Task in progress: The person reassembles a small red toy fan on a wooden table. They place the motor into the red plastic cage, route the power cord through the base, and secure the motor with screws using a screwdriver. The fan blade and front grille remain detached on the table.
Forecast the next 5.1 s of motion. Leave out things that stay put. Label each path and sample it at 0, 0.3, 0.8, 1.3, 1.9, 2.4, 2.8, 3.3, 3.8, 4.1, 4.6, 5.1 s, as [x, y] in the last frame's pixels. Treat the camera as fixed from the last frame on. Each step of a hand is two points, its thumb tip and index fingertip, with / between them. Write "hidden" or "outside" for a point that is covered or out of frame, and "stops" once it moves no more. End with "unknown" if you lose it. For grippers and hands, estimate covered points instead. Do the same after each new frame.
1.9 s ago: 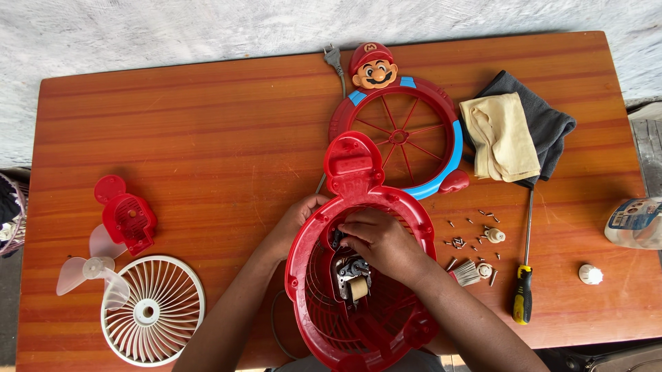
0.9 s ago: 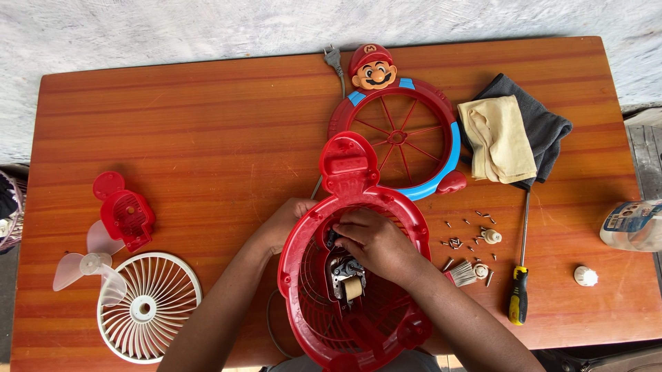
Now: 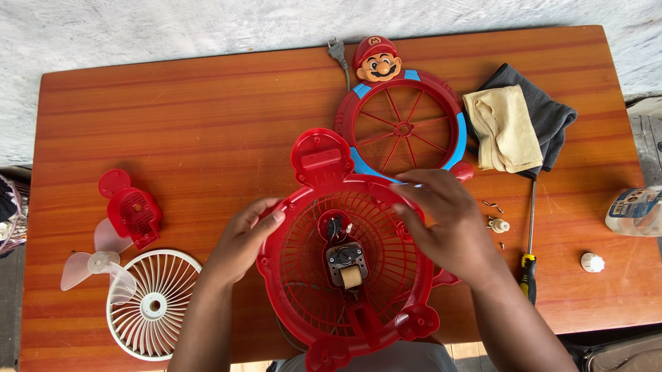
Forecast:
yellow and black screwdriver: [529, 259] [529, 259] [529, 259] [529, 259] [529, 259] [529, 259] [529, 259] [529, 259] [529, 259] [529, 259] [529, 259] [543, 231]
left hand: [278, 213]/[289, 203] [286, 226]/[269, 190] [331, 244]/[353, 215] [334, 230]/[339, 229] [337, 228]/[336, 229] [330, 232]/[337, 231] [315, 256]/[329, 244] [311, 264]/[324, 249] [305, 256]/[322, 237] [264, 232]/[244, 204] [253, 228]/[264, 212] [245, 227]/[232, 206]
right hand: [396, 208]/[396, 187] [409, 218]/[418, 187] [400, 223]/[403, 188] [399, 227]/[406, 190] [395, 228]/[405, 189] [397, 228]/[408, 189] [397, 228]/[408, 190] [407, 225]/[405, 193] [406, 225]/[405, 195] [411, 220]/[407, 194] [408, 213]/[403, 189] [505, 239]/[507, 225]

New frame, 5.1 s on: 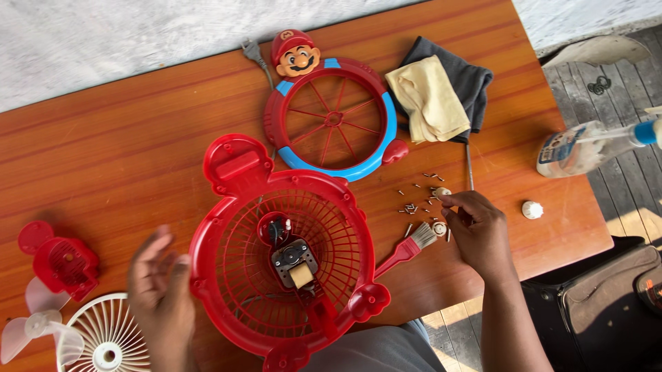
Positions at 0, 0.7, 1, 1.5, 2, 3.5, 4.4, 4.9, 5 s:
yellow and black screwdriver: [473, 196] [502, 215] [535, 209] [526, 222] [518, 212] [482, 218] [414, 221] [400, 218] [398, 216]
small metal screw: hidden hidden hidden hidden hidden [329, 223] [287, 252] stops
left hand: [181, 256]/[163, 237] [274, 294]/[274, 276] [388, 268]/[389, 258] [402, 185]/[400, 190] [400, 182]/[400, 182] [320, 224]/[322, 212] [278, 256]/[275, 251] [275, 258]/[272, 255] [275, 260]/[271, 255]
right hand: [443, 210]/[442, 197] [501, 230]/[506, 218] [539, 230]/[555, 217] [569, 222]/[545, 214] [563, 214]/[535, 205] [516, 218]/[503, 207] [449, 216]/[442, 206] [431, 207]/[415, 201] [429, 205]/[410, 200]

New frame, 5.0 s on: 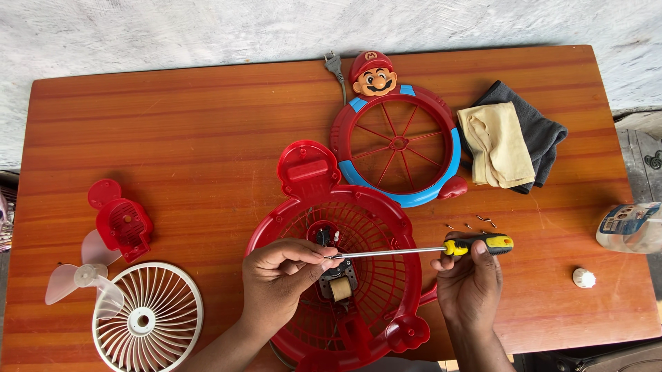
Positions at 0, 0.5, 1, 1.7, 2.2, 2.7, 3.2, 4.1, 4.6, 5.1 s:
yellow and black screwdriver: [449, 248] [450, 255] [434, 236] [446, 232] [450, 227] [401, 225] [376, 227] [352, 237] [344, 231] [332, 217]
small metal screw: [332, 256] [322, 249] [316, 244] [332, 247] [335, 241] [332, 235] hidden hidden hidden hidden
left hand: [321, 263]/[321, 258] [316, 255]/[317, 251] [323, 249]/[323, 238] [310, 261]/[309, 242] [334, 245]/[328, 247] [332, 234]/[330, 238] [324, 216]/[325, 228] [319, 194]/[323, 224] [323, 207]/[324, 232] [328, 229]/[336, 227]
right hand: [482, 244]/[462, 235] [480, 262]/[477, 244] [468, 232]/[448, 230] [477, 224]/[463, 220] [479, 220]/[472, 212] [402, 225]/[417, 204] [364, 237]/[383, 214] [336, 251]/[353, 222] [331, 250]/[343, 219] [318, 240]/[323, 189]

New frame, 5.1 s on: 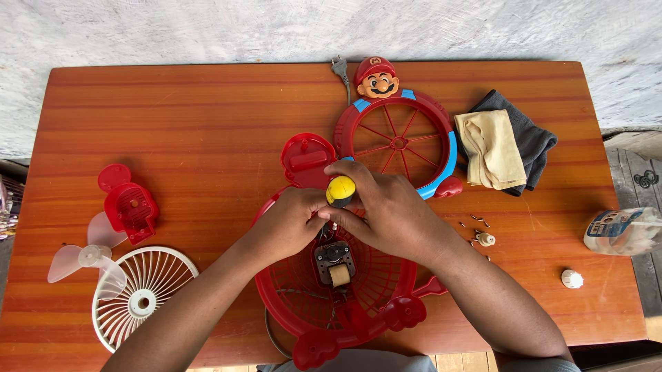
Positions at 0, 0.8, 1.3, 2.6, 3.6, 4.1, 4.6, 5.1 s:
yellow and black screwdriver: [338, 195] [334, 183] [339, 188] [339, 195] [347, 192] [344, 196] [342, 195] [338, 192]
left hand: [331, 214]/[339, 212] [333, 216]/[338, 207] [334, 206]/[335, 200] [282, 226]/[288, 200] stops
right hand: [325, 217]/[332, 170] [335, 201]/[319, 153] [334, 203]/[324, 162] [346, 211]/[335, 180] [341, 213]/[349, 172] [343, 218]/[332, 183] [342, 213]/[333, 182] [342, 212]/[332, 181]

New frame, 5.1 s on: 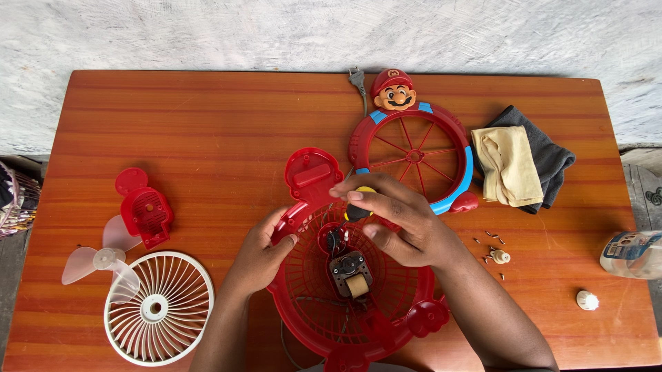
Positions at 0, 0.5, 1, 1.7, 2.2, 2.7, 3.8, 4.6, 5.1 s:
yellow and black screwdriver: [357, 209] [357, 211] [350, 206] [352, 203] [355, 204] [355, 201] [560, 301] [559, 307] [545, 284]
left hand: [294, 236]/[299, 209] [294, 236]/[299, 207] [292, 236]/[297, 206] [294, 237]/[298, 208] [292, 235]/[297, 206] [293, 236]/[296, 208] [456, 287]/[465, 280] [487, 261]/[485, 263] [451, 267]/[454, 265]
right hand: [359, 228]/[352, 198] [355, 233]/[353, 203] [356, 222]/[343, 195] [347, 222]/[346, 189] [346, 222]/[348, 191] [348, 219]/[351, 184] [614, 294]/[634, 279] [612, 302]/[624, 290] [601, 288]/[606, 275]

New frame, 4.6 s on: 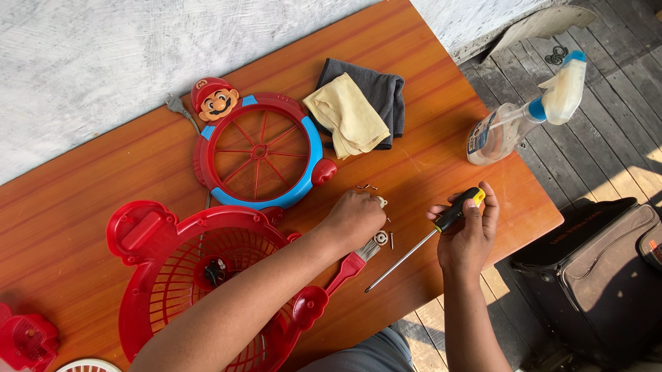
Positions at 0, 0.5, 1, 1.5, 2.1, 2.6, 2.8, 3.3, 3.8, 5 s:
yellow and black screwdriver: [439, 227] [409, 218] [340, 232] [327, 233] [315, 239] [299, 244] [301, 241] [287, 228] [259, 226] [172, 286]
small metal screw: hidden [275, 266] [213, 314] [207, 319] [185, 312] [168, 312] [172, 307] [174, 308] [178, 294] [136, 326]
left hand: [369, 218]/[368, 220] [275, 271]/[281, 266] [205, 318]/[203, 311] [194, 323]/[196, 316] [181, 319]/[180, 313] [164, 319]/[162, 316] [170, 314]/[166, 310] [175, 314]/[167, 303] [138, 335]/[124, 320] [156, 334]/[147, 320]
right hand: [471, 203]/[480, 184] [447, 200]/[451, 184] [380, 215]/[388, 194] [362, 213]/[369, 190] [349, 225]/[363, 199] [329, 237]/[348, 205] [325, 232]/[341, 200] [306, 211]/[315, 179] [275, 205]/[291, 169] [189, 278]/[161, 237]

